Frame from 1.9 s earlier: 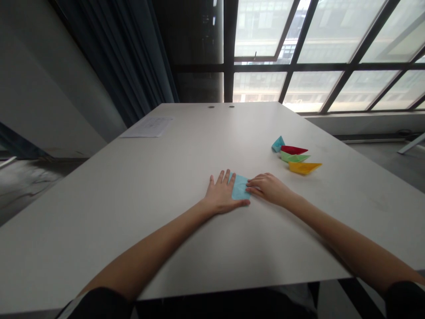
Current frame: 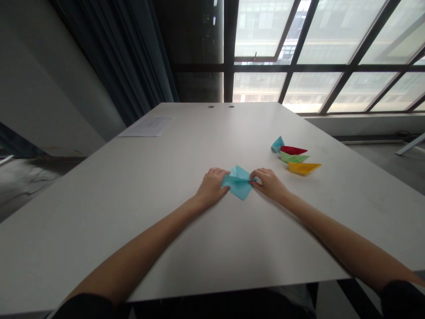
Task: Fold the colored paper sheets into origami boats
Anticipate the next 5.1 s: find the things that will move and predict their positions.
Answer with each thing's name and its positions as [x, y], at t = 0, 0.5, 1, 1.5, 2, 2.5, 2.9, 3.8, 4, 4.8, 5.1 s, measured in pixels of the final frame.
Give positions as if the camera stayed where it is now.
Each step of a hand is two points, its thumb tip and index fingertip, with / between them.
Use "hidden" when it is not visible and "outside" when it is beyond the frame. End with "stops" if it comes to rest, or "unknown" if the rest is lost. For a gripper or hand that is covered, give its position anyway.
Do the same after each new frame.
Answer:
left hand: [229, 187]/[230, 175] [232, 189]/[230, 189] [236, 192]/[231, 189] [235, 192]/[231, 189] [235, 192]/[231, 190] [235, 192]/[230, 188] [233, 191]/[226, 187] [231, 190]/[229, 186] [231, 190]/[237, 189] [230, 186]/[226, 180] [232, 181]/[229, 168]
right hand: [252, 182]/[249, 180] [250, 188]/[245, 187] [240, 181]/[236, 175] [236, 176]/[235, 171] [234, 173]/[234, 173] [238, 180]/[239, 178] [242, 188]/[233, 187] [239, 193]/[236, 179] [245, 178]/[245, 170] [246, 174]/[248, 171] [246, 172]/[250, 161]

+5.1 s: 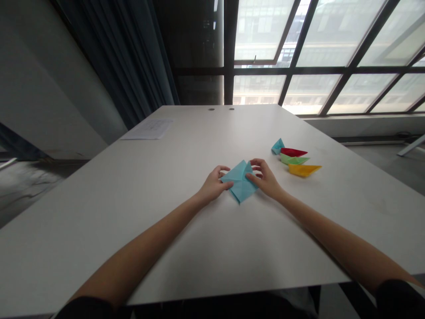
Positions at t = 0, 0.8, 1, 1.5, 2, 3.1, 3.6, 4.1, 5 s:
folded light blue origami paper: [240, 183] [240, 173] [231, 165] [236, 178] [237, 185] [235, 186] [235, 186] [237, 191] [240, 191]
left hand: [234, 183]/[230, 171] [232, 183]/[236, 173] [228, 172]/[228, 169] [226, 177]/[224, 167] [221, 181]/[225, 179] [237, 195]/[224, 192] [227, 185]/[225, 179] [224, 190]/[232, 191] [237, 195]/[230, 191]
right hand: [248, 175]/[251, 164] [250, 170]/[245, 170] [247, 173]/[245, 170] [247, 182]/[247, 180] [250, 182]/[247, 180] [243, 192]/[240, 188] [242, 192]/[238, 179] [243, 192]/[237, 188] [243, 201]/[238, 183]

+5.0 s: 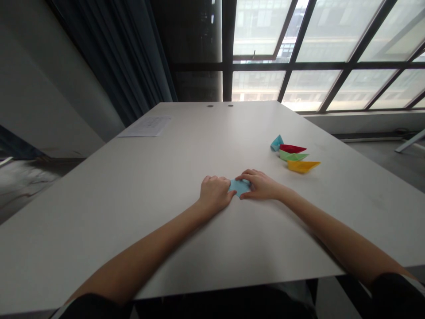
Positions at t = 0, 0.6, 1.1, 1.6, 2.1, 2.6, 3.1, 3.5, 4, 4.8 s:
folded light blue origami paper: [239, 188] [239, 193] [235, 174] [234, 180] [236, 178] [234, 176] [235, 178] [239, 176] [235, 175] [237, 180]
left hand: [236, 192]/[229, 188] [233, 192]/[236, 182] [235, 174]/[233, 171] [237, 176]/[232, 175] [233, 182]/[234, 170] [234, 184]/[234, 177] [236, 183]/[234, 172] [232, 182]/[233, 170] [225, 178]/[235, 170] [237, 187]/[240, 185]
right hand: [242, 197]/[236, 179] [243, 187]/[238, 182] [242, 179]/[233, 172] [235, 184]/[235, 172] [238, 186]/[233, 172] [240, 181]/[236, 171] [240, 181]/[234, 174] [249, 176]/[243, 168] [244, 175]/[240, 165] [241, 175]/[240, 168]

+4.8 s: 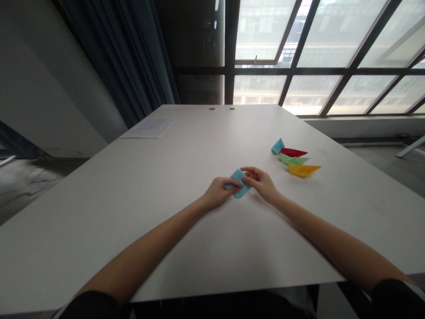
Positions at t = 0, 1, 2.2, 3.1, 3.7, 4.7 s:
left hand: [239, 190]/[242, 188] [233, 187]/[237, 188] [234, 196]/[235, 192] [228, 185]/[231, 183] [230, 187]/[235, 186] [230, 193]/[229, 195]
right hand: [243, 178]/[241, 171] [245, 181]/[241, 182] [244, 197]/[240, 191] [246, 182]/[243, 181] [243, 183]/[238, 182] [250, 184]/[248, 181]

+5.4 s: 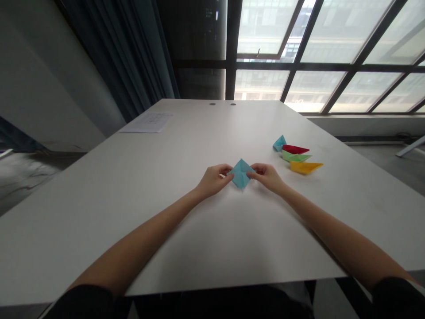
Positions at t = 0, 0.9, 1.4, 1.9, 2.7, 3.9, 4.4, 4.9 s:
folded light blue origami paper: [242, 174] [238, 184] [238, 184] [235, 183] [236, 185] [237, 189] stops
left hand: [233, 175]/[235, 173] [230, 182]/[233, 182] [236, 184]/[231, 183] [229, 180]/[230, 183] [234, 183]/[234, 180] [229, 191]/[230, 193] [231, 195]/[230, 197] [230, 198]/[234, 194]
right hand: [247, 174]/[245, 173] [245, 183]/[243, 180] [243, 182]/[241, 180] [244, 182]/[244, 182] [249, 182]/[243, 181] [250, 185]/[244, 187] [247, 187]/[243, 187] [246, 188]/[239, 186]

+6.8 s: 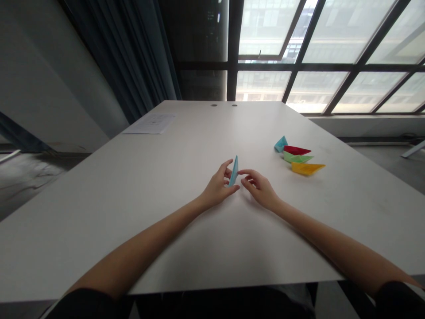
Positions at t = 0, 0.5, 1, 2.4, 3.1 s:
folded light blue origami paper: [234, 173] [235, 180] [236, 185] [238, 178] [235, 177]
left hand: [240, 187]/[236, 164] [241, 182]/[240, 170] [238, 184]/[241, 167] [234, 179]/[239, 172] [239, 183]/[234, 177]
right hand: [242, 181]/[238, 174] [238, 187]/[239, 176] [239, 189]/[238, 177] [245, 178]/[241, 172] [244, 179]/[243, 174]

